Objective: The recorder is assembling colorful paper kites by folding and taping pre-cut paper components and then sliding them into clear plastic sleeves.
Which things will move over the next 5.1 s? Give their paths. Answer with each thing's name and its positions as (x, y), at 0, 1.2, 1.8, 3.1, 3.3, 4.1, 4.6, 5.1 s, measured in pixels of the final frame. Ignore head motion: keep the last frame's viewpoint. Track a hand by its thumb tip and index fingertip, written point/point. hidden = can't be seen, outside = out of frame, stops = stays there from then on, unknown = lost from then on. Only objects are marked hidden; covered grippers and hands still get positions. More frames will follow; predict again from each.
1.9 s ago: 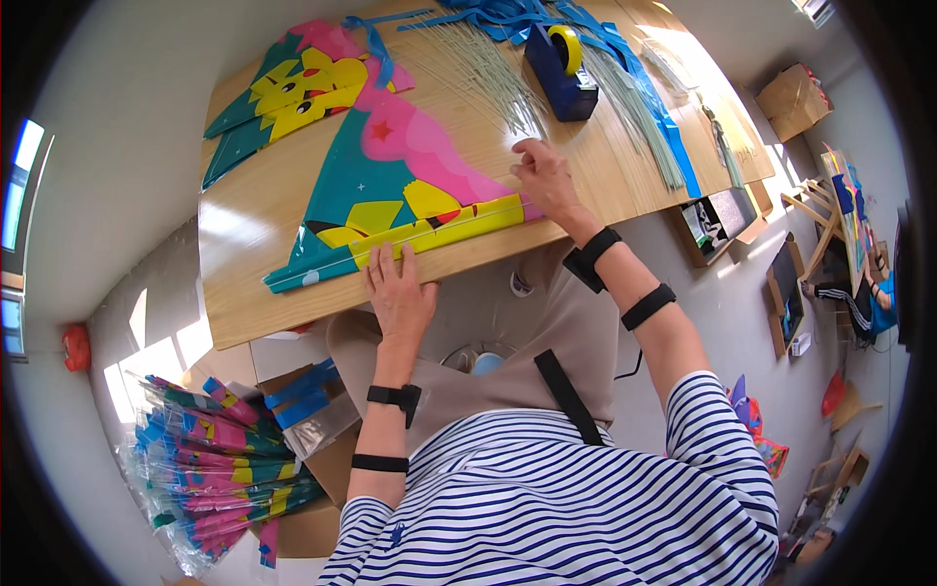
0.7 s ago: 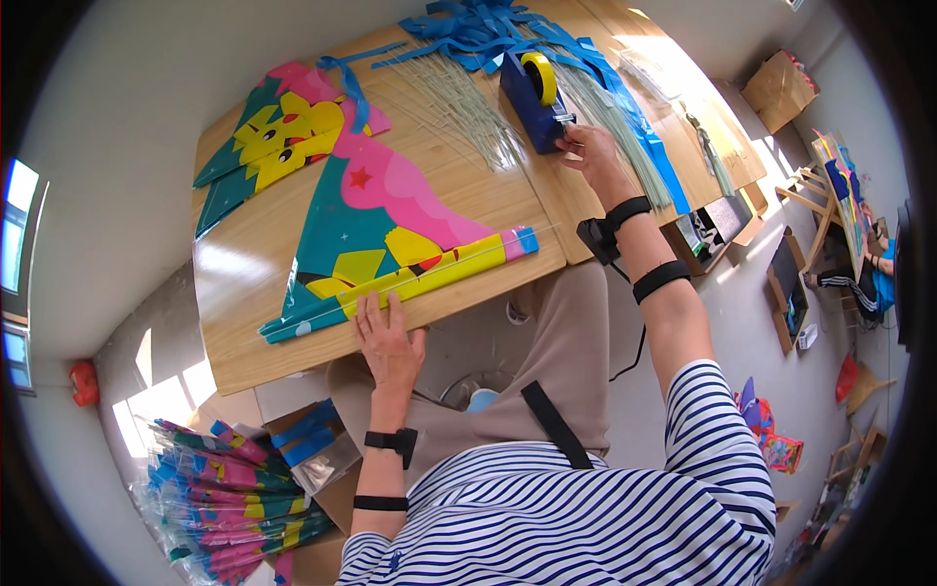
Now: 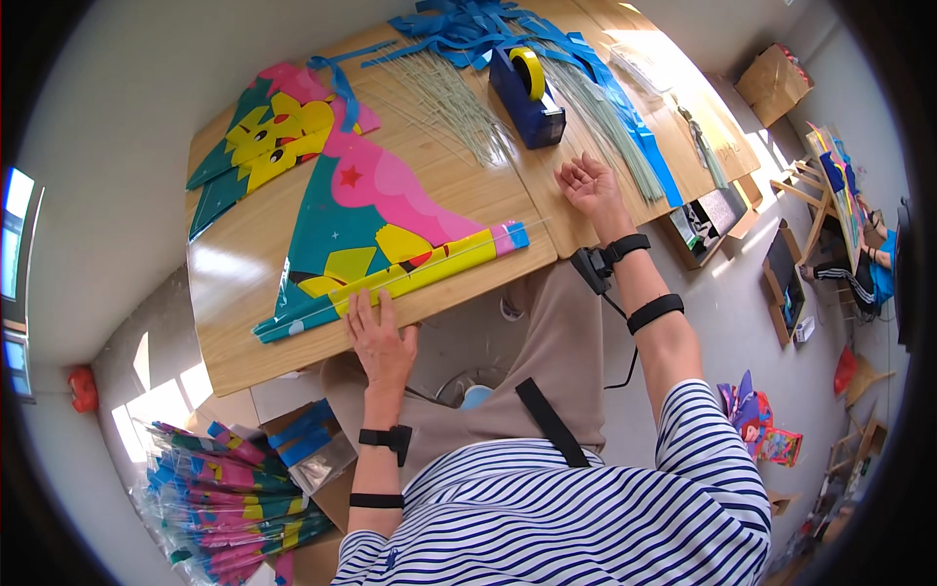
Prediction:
left hand: (410, 326)/(382, 292) (415, 326)/(385, 291) (418, 321)/(379, 288) (418, 322)/(393, 283) (419, 322)/(393, 284) (417, 320)/(394, 283) (412, 316)/(393, 280) (373, 310)/(353, 282)
right hand: (581, 153)/(575, 160) (517, 156)/(519, 160) (404, 269)/(409, 270) (413, 266)/(420, 270) (417, 254)/(420, 265) (420, 305)/(403, 279) (417, 300)/(400, 273) (422, 318)/(406, 276)

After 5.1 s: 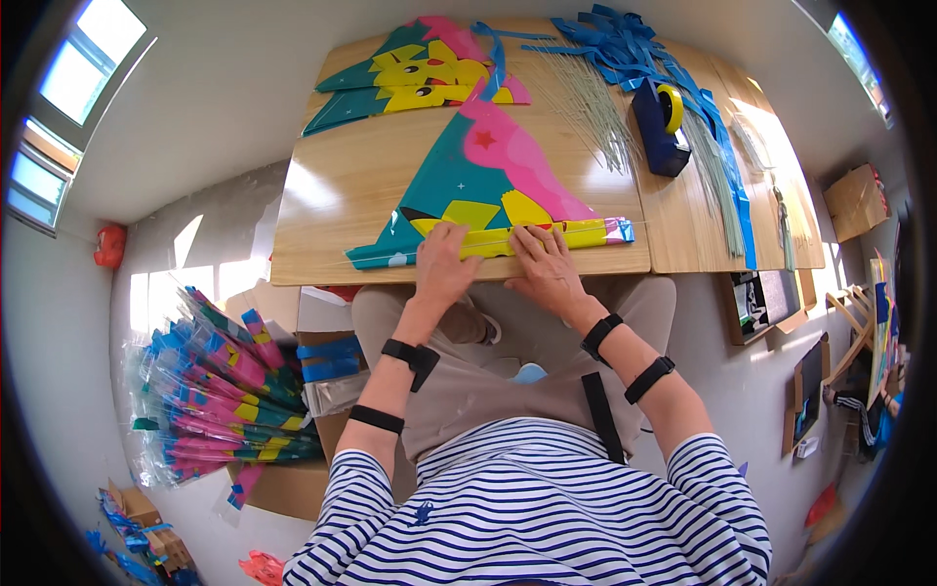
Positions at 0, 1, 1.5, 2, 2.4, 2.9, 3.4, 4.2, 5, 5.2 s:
left hand: (473, 258)/(464, 226) (412, 214)/(398, 210) (408, 212)/(401, 207) (410, 209)/(405, 203) (418, 208)/(407, 197) (421, 213)/(412, 196) (408, 230)/(412, 218) (413, 219)/(413, 203) (385, 240)/(378, 236) (386, 238)/(379, 235)

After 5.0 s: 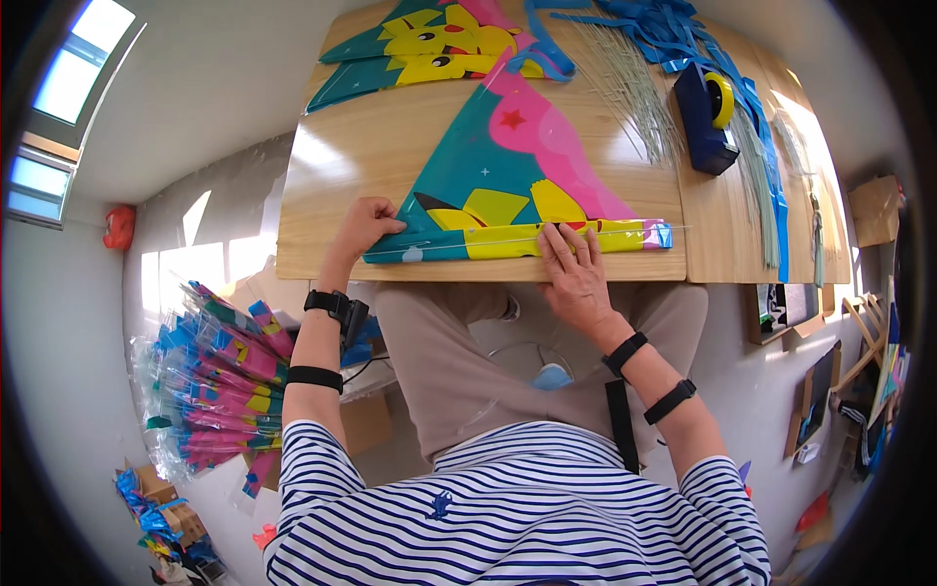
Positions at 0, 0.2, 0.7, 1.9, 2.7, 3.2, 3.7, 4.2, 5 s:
teal, pink and yellow cartoon kite: (507, 188) (508, 187) (510, 188) (536, 203) stops
left hand: (400, 226)/(392, 222) (401, 223)/(393, 219) (415, 211)/(404, 207) (418, 228)/(423, 227) (470, 220)/(477, 212) (502, 220)/(502, 214) (515, 219)/(520, 216) (510, 219)/(514, 215) (510, 228)/(514, 223)

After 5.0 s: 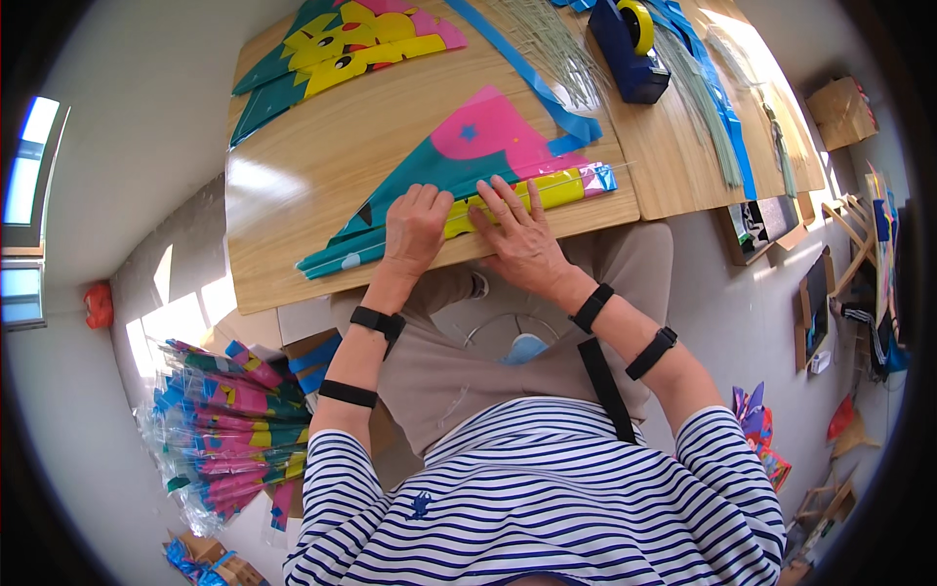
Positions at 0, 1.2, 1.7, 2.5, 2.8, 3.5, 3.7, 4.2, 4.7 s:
left hand: (442, 209)/(445, 204) (340, 236)/(342, 230) (330, 240)/(331, 236) (346, 242)/(342, 232) (345, 243)/(341, 231) (408, 240)/(400, 210) (497, 257)/(475, 192) (500, 248)/(475, 189) (502, 248)/(478, 190)

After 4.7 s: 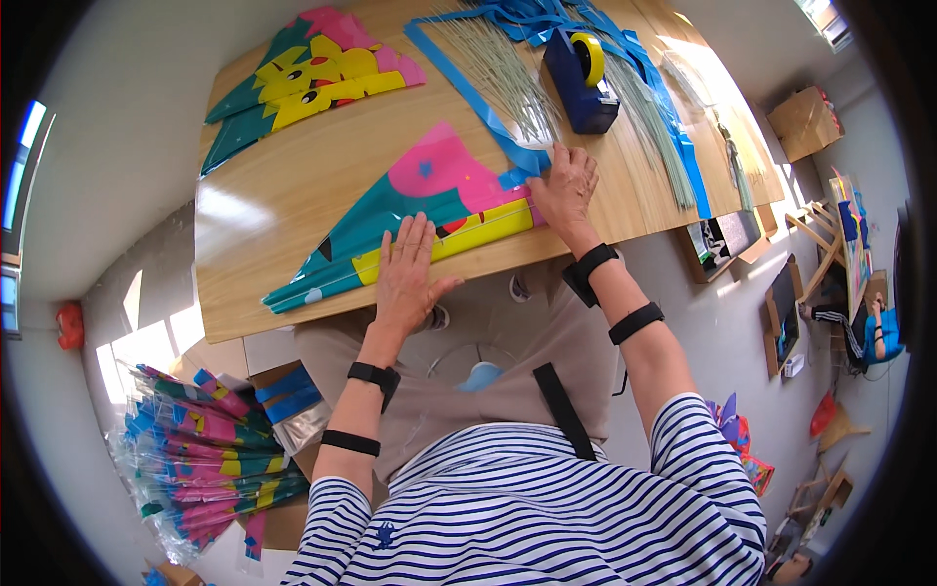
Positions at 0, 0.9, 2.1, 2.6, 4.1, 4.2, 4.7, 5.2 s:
blue ribbon kite tail: (480, 105) (597, 129) (386, 201) (386, 201) (386, 201) (415, 207) (434, 207) (355, 233)
left hand: (455, 278)/(431, 223) (458, 278)/(432, 223) (460, 277)/(430, 223) (459, 276)/(432, 222) (440, 269)/(421, 229) (429, 229)/(414, 202) (424, 229)/(411, 216) (288, 261)/(279, 260)
right hand: (541, 178)/(557, 147) (658, 77)/(644, 73) (524, 187)/(529, 163) (495, 187)/(492, 178) (443, 250)/(467, 189) stops

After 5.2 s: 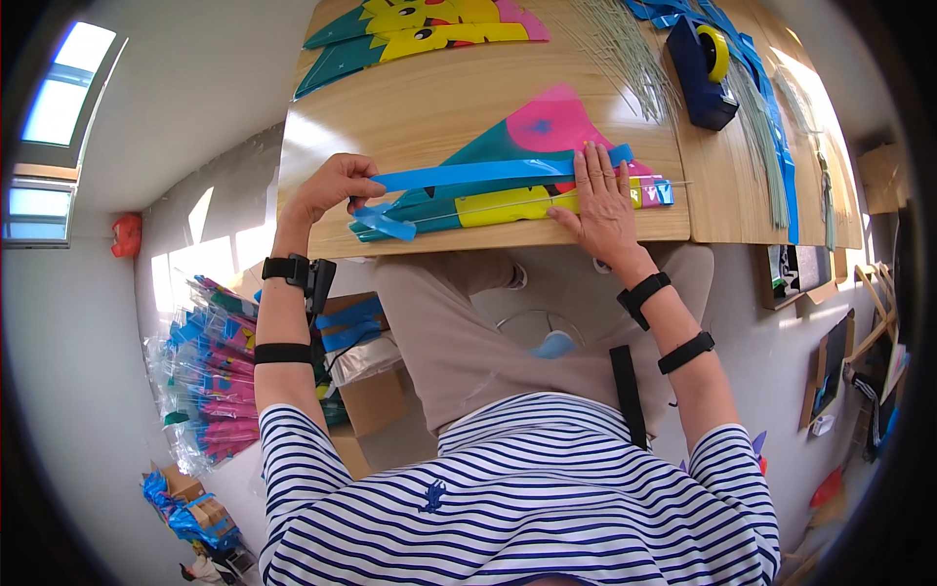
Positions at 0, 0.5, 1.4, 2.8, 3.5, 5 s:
blue ribbon kite tail: (461, 174) (459, 187) (543, 171) (549, 166) (551, 163) (520, 175)
left hand: (384, 191)/(374, 189) (348, 213)/(337, 219) (520, 168)/(506, 172) (530, 176)/(513, 171) (530, 177)/(515, 170) (465, 223)/(463, 199)
right hand: (552, 209)/(582, 151) (552, 209)/(552, 163) (549, 209)/(550, 165) (545, 209)/(575, 151) (552, 202)/(582, 141) (546, 216)/(554, 168)

